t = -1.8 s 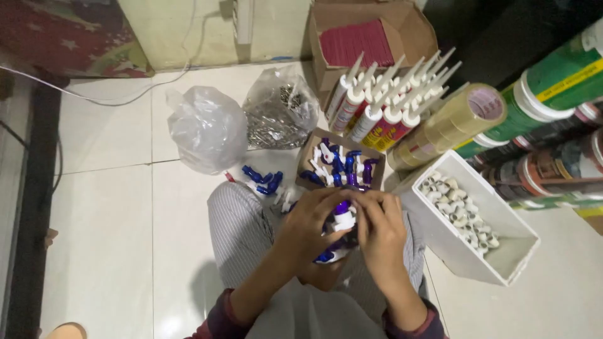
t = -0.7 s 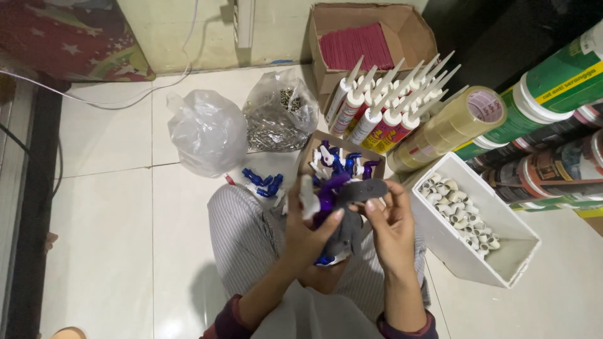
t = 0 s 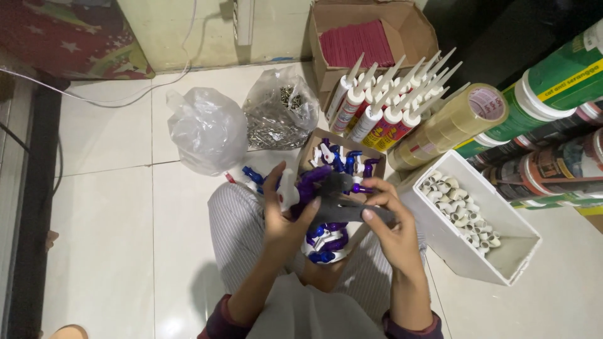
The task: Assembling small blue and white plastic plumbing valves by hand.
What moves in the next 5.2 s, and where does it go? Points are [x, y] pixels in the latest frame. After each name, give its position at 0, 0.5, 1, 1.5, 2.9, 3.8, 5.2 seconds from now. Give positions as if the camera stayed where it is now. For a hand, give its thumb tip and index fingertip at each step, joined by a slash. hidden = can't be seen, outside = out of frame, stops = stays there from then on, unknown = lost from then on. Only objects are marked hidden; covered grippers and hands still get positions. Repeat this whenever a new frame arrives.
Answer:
purple plastic tap with white handle: [301, 186] [310, 198] [314, 182] [319, 184] [320, 185] [317, 186] [314, 219]
dark gray cloth: [343, 204] [352, 202] [332, 206] [346, 200] [331, 207] [331, 199] [335, 226]
left hand: [317, 201]/[280, 163] [320, 214]/[290, 176] [316, 173]/[298, 182] [310, 184]/[320, 178] [310, 183]/[294, 159] [310, 189]/[330, 169] [332, 216]/[346, 197]
right hand: [364, 209]/[364, 210] [384, 193]/[376, 182] [335, 209]/[330, 208] [331, 210]/[335, 208] [328, 211]/[326, 211] [333, 207]/[332, 205] [337, 205]/[334, 203]

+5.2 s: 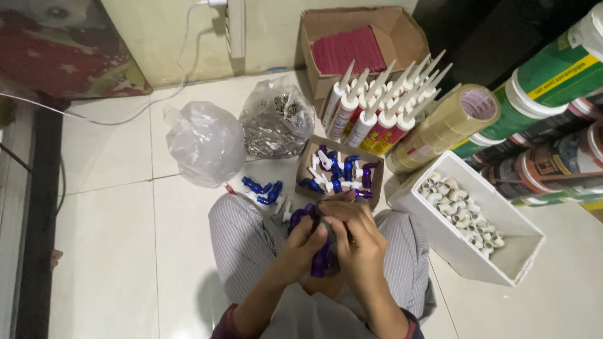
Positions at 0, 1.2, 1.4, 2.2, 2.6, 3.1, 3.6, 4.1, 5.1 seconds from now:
purple plastic tap with white handle: [309, 229] [299, 210] [309, 216] [306, 218] [303, 204] [301, 207] [300, 200] [307, 203] [306, 206]
dark gray cloth: [328, 235] [319, 234] [335, 243] [323, 236] [322, 224] [318, 225] [315, 219] [331, 221] [328, 242]
left hand: [325, 226]/[340, 205] [287, 205]/[301, 197] [308, 208]/[319, 208] [304, 205]/[314, 208] [304, 195]/[305, 180] [279, 186]/[281, 164] [275, 181]/[287, 180] [286, 184]/[305, 180] [283, 193]/[289, 186]
right hand: [329, 215]/[326, 213] [304, 261]/[312, 235] [348, 225]/[343, 216] [331, 226]/[326, 221] [330, 222]/[323, 219] [326, 219]/[318, 215] [314, 225]/[314, 212] [338, 229]/[338, 220] [332, 230]/[337, 219]

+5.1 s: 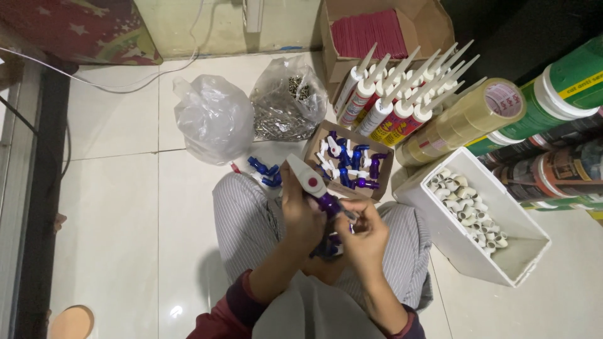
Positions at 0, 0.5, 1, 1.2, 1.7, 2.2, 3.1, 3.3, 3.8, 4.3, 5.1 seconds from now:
purple plastic tap with white handle: [317, 190] [311, 194] [316, 189] [314, 180] [316, 168] [314, 169] [323, 191] [329, 172] [340, 162] [342, 168] [342, 168]
dark gray cloth: [335, 229] [342, 188] [337, 207] [349, 184] [339, 192] [342, 208] [344, 213] [352, 204] [356, 178] [359, 214] [376, 195]
left hand: [294, 176]/[300, 169] [290, 196]/[296, 161] [291, 160]/[299, 158] [295, 165]/[292, 150] [327, 180]/[291, 146] [314, 167]/[281, 142] [327, 181]/[313, 164] [340, 170]/[323, 157] [341, 165]/[334, 158] [328, 209]/[326, 212] [343, 195]/[334, 177]
right hand: [340, 217]/[346, 207] [336, 216]/[341, 206] [336, 212]/[337, 209] [339, 205]/[336, 202] [346, 198]/[338, 194] [335, 208]/[339, 199] [337, 221]/[343, 200] [349, 214]/[353, 193] [352, 180]/[354, 166] [352, 216]/[355, 212] [384, 193]/[380, 175]

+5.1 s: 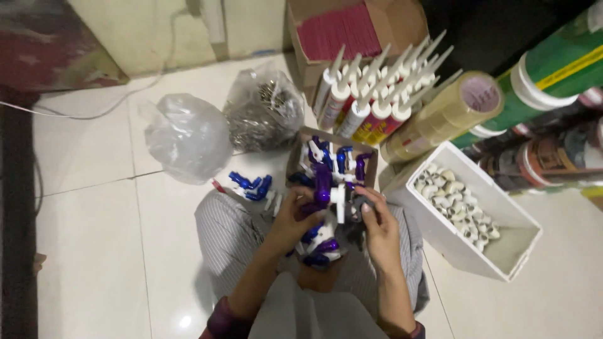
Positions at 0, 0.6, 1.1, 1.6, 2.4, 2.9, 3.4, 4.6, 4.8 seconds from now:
dark gray cloth: [357, 211] [341, 253] [351, 247] [323, 241] [331, 244] [334, 238] [346, 226] [325, 234] [326, 240]
purple plastic tap with white handle: [326, 194] [311, 228] [308, 224] [308, 235] [310, 239] [319, 239] [325, 226] [310, 225] [307, 223]
left hand: [324, 213]/[312, 194] [325, 237]/[332, 228] [317, 227]/[319, 234] [312, 230]/[325, 235] [309, 226]/[322, 254] [324, 211]/[329, 244] [331, 200]/[340, 229] [313, 201]/[313, 229] [307, 199]/[309, 228]
right hand: [365, 208]/[359, 189] [347, 253]/[342, 229] [359, 238]/[361, 227] [331, 240]/[323, 237] [346, 233]/[331, 235] [337, 248]/[333, 242] [349, 233]/[344, 234] [341, 236]/[325, 239] [331, 233]/[321, 236]

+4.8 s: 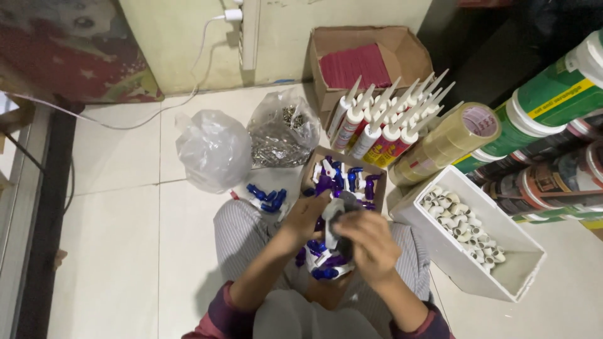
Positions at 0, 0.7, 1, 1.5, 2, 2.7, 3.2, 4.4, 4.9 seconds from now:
dark gray cloth: [346, 228] [341, 232] [356, 211] [346, 251] [362, 242] [351, 235] [324, 255] [349, 221] [353, 229]
purple plastic tap with white handle: [328, 215] [320, 208] [334, 217] [343, 217] [340, 227] [333, 221] [317, 205] [331, 214] [332, 214]
left hand: [329, 194]/[330, 220] [312, 194]/[325, 214] [328, 208]/[329, 221] [341, 209]/[336, 211] [344, 220]/[337, 217] [334, 207]/[329, 208] [314, 194]/[317, 192] [331, 204]/[329, 210] [334, 206]/[330, 208]
right hand: [350, 223]/[342, 223] [342, 228]/[339, 221] [351, 217]/[342, 214] [357, 218]/[352, 208] [356, 237]/[348, 230] [352, 219]/[342, 213] [344, 233]/[341, 226] [358, 232]/[349, 238] [357, 236]/[350, 240]

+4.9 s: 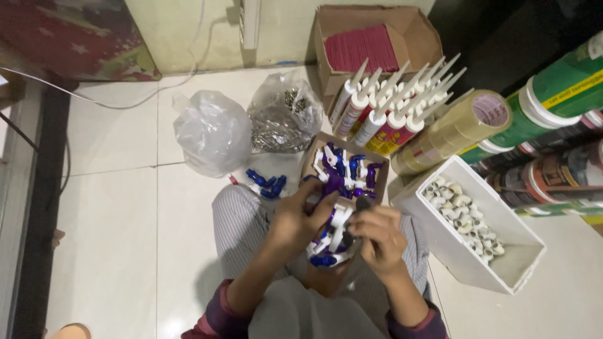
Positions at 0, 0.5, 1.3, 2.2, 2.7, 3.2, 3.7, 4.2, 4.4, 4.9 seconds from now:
dark gray cloth: [356, 218] [358, 220] [349, 233] [350, 231] [359, 256] [345, 199] [351, 210] [353, 231] [357, 208] [350, 234]
purple plastic tap with white handle: [335, 203] [336, 206] [335, 208] [330, 206] [308, 189] [317, 198] stops
left hand: [338, 195]/[334, 197] [340, 200]/[336, 204] [336, 193]/[334, 199] [327, 195]/[332, 195] [302, 186]/[300, 175] [307, 192]/[314, 179] [310, 191]/[319, 191] [309, 192]/[318, 190] [305, 185]/[315, 180] [302, 185]/[313, 183]
right hand: [360, 226]/[352, 230] [361, 223]/[356, 230] [348, 251]/[344, 243] [361, 216]/[353, 213] [380, 213]/[373, 211] [355, 208]/[344, 212] [356, 219]/[357, 221] [363, 208]/[360, 218] [372, 212]/[371, 221] [354, 216]/[350, 219]

